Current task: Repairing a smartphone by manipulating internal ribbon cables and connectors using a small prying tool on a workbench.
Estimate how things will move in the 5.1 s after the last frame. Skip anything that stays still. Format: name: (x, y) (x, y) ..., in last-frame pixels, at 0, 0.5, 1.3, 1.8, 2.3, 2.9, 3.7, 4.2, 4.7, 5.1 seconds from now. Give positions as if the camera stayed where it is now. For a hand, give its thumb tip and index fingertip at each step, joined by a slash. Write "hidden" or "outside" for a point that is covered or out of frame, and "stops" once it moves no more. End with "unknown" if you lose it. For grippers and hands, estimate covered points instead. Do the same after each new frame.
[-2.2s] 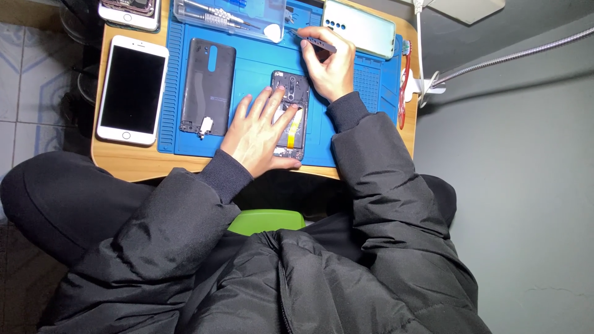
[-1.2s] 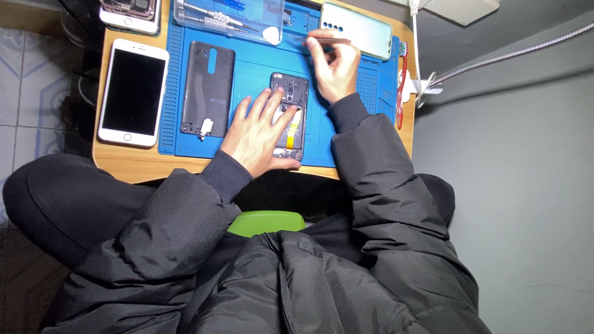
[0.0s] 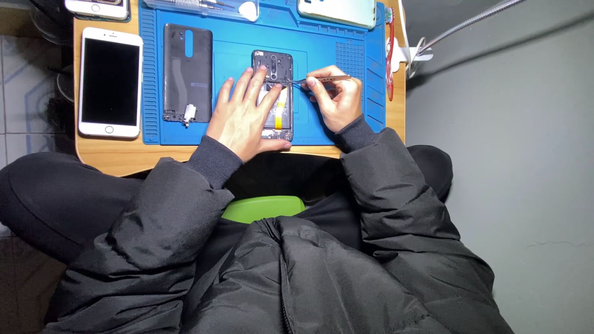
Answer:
metal tweezers: (322, 80) (325, 79) (322, 80) (377, 53) (369, 56) (361, 65) (359, 62) stops
left hand: (292, 148)/(279, 88) (291, 148)/(279, 89) (298, 149)/(278, 87) (301, 131)/(287, 80) (301, 128)/(287, 79) (301, 127)/(287, 78) (300, 122)/(286, 77) (290, 133)/(272, 91) (301, 125)/(288, 77) (300, 126)/(286, 76)
right hand: (310, 77)/(307, 77) (313, 77)/(310, 77) (310, 78)/(308, 78) (368, 43)/(365, 37) (368, 53)/(367, 40) (358, 62)/(362, 43) (290, 9)/(294, 14) unknown

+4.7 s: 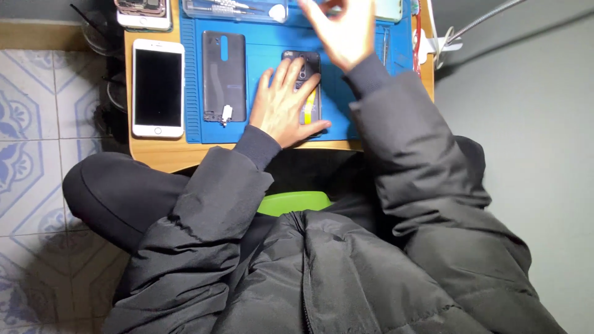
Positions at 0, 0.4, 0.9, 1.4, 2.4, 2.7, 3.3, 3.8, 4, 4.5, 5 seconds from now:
small blue prying tool: hidden (353, 55) (345, 54) (335, 57) (332, 61) stops
right hand: outside (353, 52)/(363, 38) (336, 65)/(351, 43) (323, 69)/(344, 45) (324, 71)/(339, 51) (323, 71)/(339, 50) (324, 68)/(337, 49) (326, 60)/(332, 50) (325, 59)/(328, 50) stops

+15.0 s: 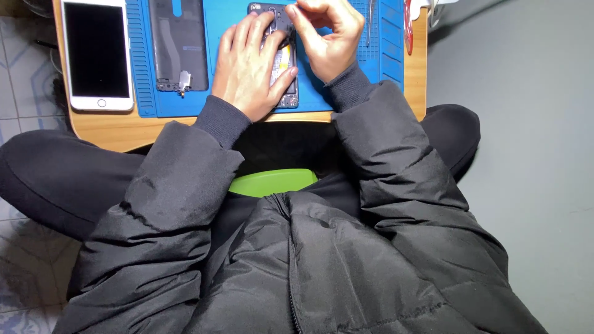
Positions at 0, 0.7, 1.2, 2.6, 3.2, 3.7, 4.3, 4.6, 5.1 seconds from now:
left hand: (297, 68)/(282, 30) (296, 65)/(284, 30) (292, 59)/(284, 26) (295, 23)/(290, 32) (293, 26)/(282, 37) (298, 20)/(294, 26) (292, 20)/(287, 29) (292, 22)/(285, 33) (294, 47)/(282, 10)
right hand: (291, 8)/(297, 4) (290, 5)/(293, 5) (293, 7)/(301, 10) (294, 11)/(297, 9) (291, 12)/(305, 19) (302, 8)/outside (295, 11)/(294, 5) (294, 11)/(297, 7) (295, 11)/outside

